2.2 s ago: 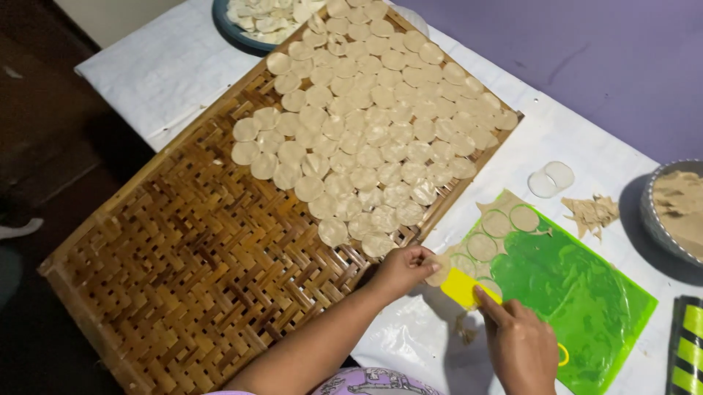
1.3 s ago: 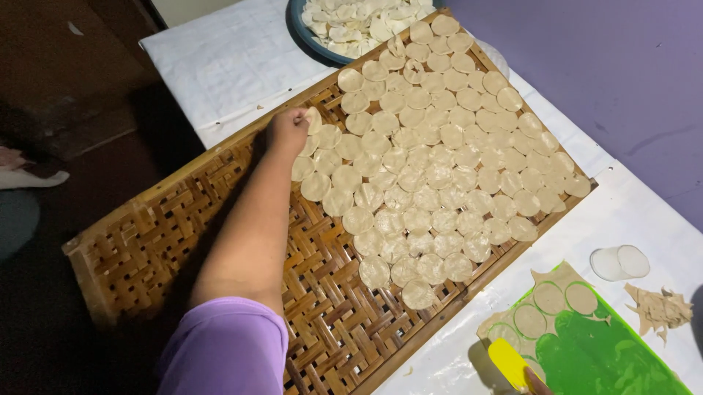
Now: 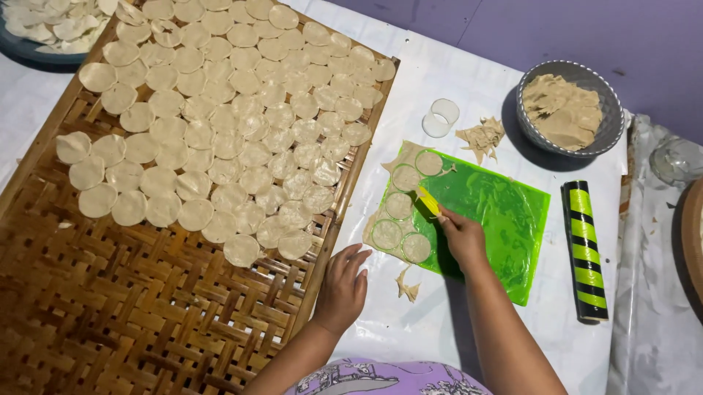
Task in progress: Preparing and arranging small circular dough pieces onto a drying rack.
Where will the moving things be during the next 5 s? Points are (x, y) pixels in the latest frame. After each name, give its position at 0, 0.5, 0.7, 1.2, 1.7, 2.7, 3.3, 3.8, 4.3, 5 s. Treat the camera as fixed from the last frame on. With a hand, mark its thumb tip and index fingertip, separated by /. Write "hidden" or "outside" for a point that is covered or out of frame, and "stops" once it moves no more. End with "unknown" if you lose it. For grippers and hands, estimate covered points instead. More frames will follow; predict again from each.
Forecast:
yellow plastic spatula: (429, 202) (432, 225) (424, 226) (465, 189) (486, 140) (456, 175) (491, 138) (453, 187) (448, 165) (374, 219)
round dough piece: (428, 162) (428, 162) (428, 162) (428, 162) (428, 162) (428, 162) (428, 162) (428, 162) (426, 157) (347, 220)
left hand: (364, 275)/(369, 252) (362, 270)/(369, 254) (362, 269)/(369, 254) (363, 272)/(369, 253) (362, 269)/(369, 252) (361, 269)/(369, 252) (362, 268)/(369, 252) (361, 268)/(369, 252) (362, 266)/(368, 249) (338, 217)/(340, 210)
right hand: (441, 220)/(442, 209) (452, 235)/(444, 234) (441, 239)/(433, 231) (476, 204)/(476, 196) (494, 151)/(492, 159) (467, 188)/(465, 180) (482, 158)/(487, 159) (467, 202)/(462, 194) (459, 182)/(457, 171) (402, 236)/(386, 222)

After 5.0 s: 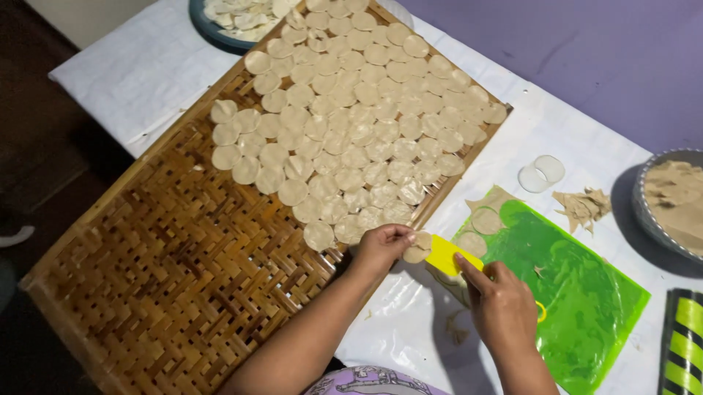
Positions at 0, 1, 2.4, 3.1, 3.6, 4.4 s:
yellow plastic spatula: (446, 256) (489, 282) (510, 236) (426, 269) (450, 276) (501, 271)
round dough piece: (417, 247) (207, 124) (205, 130) stops
round dough piece: (487, 221) (487, 221) (492, 219) (388, 246) (212, 157) (204, 153)
left hand: (411, 241)/(414, 235) (189, 121)/(192, 115) (399, 273)/(405, 252) (385, 240)/(383, 239) (216, 164)/(211, 155) (205, 153)/(179, 144)
right hand: (470, 282)/(458, 262) (507, 300)/(500, 285) (523, 261)/(521, 245) (450, 295)/(439, 278) (474, 300)/(466, 282) (520, 304)/(519, 286)

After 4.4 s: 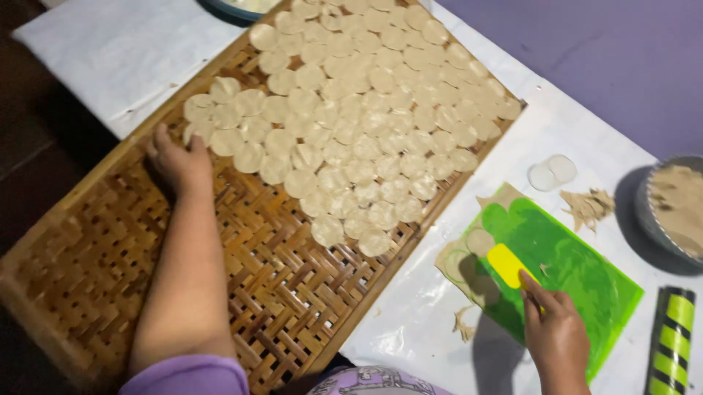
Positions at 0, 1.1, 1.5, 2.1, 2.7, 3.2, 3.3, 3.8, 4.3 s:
yellow plastic spatula: (507, 266) (494, 256) (459, 278) (469, 267) (478, 274) (519, 283) (522, 287) (513, 321) (506, 314)
round dough piece: (480, 241) (469, 242) (425, 265) (182, 160) (171, 133) stops
left hand: (194, 137)/(164, 126) (414, 260)/(416, 243) (418, 261)/(418, 258) (174, 160)/(180, 157) (153, 135)/(156, 128) (235, 159)/(216, 138) (283, 180)/(270, 158) (407, 279)/(410, 256) (422, 302)/(428, 282)
right hand: (526, 298)/(525, 280) (506, 284)/(507, 263) (483, 304)/(472, 288) (497, 294)/(488, 274) (504, 300)/(495, 282) (537, 313)/(537, 297) (542, 320)/(540, 303) (534, 348)/(526, 337) (529, 342)/(523, 327)

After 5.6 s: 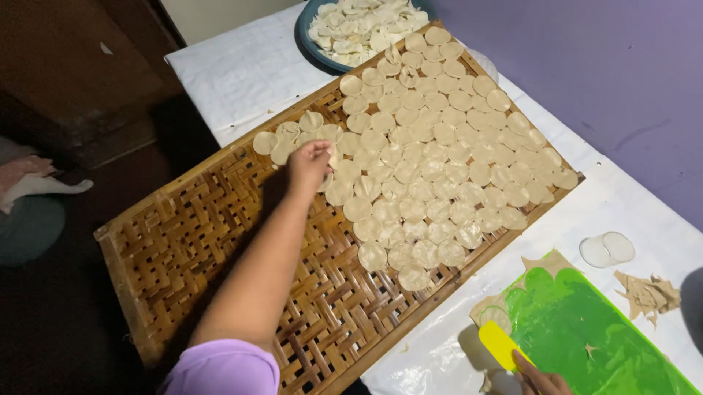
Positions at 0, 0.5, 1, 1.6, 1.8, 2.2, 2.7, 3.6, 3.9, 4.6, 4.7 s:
yellow plastic spatula: (500, 345) (504, 344) (509, 343) (526, 362) (524, 368) (485, 369) (471, 339) (517, 309) (537, 330) (547, 272) (561, 275)
round dough piece: (332, 157) (334, 112) stops
left hand: (330, 155)/(333, 147) (331, 104)/(336, 102) (332, 99)/(323, 88) (432, 274)/(440, 252) (445, 312)/(455, 291) (452, 348)/(468, 332) (446, 344)/(459, 322) (444, 342)/(455, 318) stops

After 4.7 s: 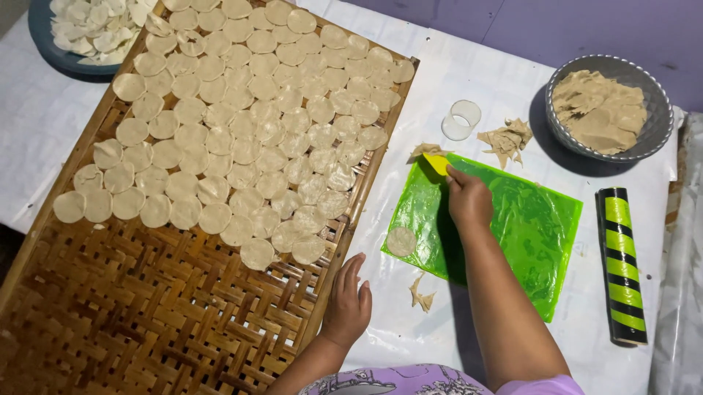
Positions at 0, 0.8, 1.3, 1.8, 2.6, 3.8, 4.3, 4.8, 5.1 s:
yellow plastic spatula: (437, 163) (522, 151) (528, 159) (487, 161) (427, 254) (400, 237) (405, 243) (409, 248) (488, 228)
round dough piece: (401, 241) (401, 241) (401, 241) (401, 241) (400, 240) (214, 184) (144, 100) (123, 115) (123, 115)
flat jagged dough trimming: (426, 150) (514, 126) hidden hidden hidden hidden hidden hidden hidden
left hand: (367, 285)/(362, 257) (367, 285)/(363, 257) (370, 285)/(368, 257) (367, 283)/(365, 256) (363, 282)/(365, 258) (191, 188)/(199, 182) (126, 100)/(126, 91) (114, 117)/(86, 96) (230, 141)/(198, 101)
right hand: (448, 182)/(448, 172) (530, 160)/(532, 165) (538, 192)/(537, 169) (509, 194)/(502, 168) (451, 275)/(443, 265) (432, 252)/(421, 240) unknown

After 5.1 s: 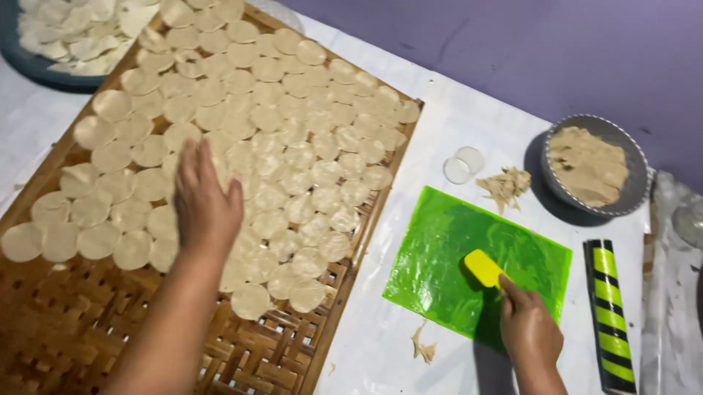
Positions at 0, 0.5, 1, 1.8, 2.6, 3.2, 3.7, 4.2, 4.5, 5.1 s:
yellow plastic spatula: (483, 268) (539, 204) (534, 242) (471, 342) (561, 355) (535, 341) stops
green and black striped rolling pin: (610, 317) (610, 317) (610, 317) (610, 317) (610, 317) (535, 261) (508, 261) (504, 249) (512, 274) (500, 245)
clump of dough scraps: (505, 185) (525, 198) (546, 246) (535, 258) stops
small twisted dough scrap: (423, 346) (423, 346) (423, 346) (445, 328) hidden hidden hidden hidden hidden hidden
left hand: (234, 181)/(203, 141) (441, 331)/(441, 297) (443, 332)/(441, 311) (463, 344)/(471, 330) (476, 281)/(480, 264) (530, 236)/(542, 218) (513, 238)/(510, 210) (519, 244)/(506, 215) (509, 282)/(524, 250) (501, 210)/(492, 205)
right hand: (505, 298)/(505, 283) (547, 217)/(551, 208) (568, 267)/(558, 242) (509, 375)/(487, 352) (581, 385)/(592, 374) (596, 318)/(603, 277) (537, 267)/(564, 244) (539, 258)/(555, 228) (557, 304)/(564, 269) (555, 220)/(557, 208)

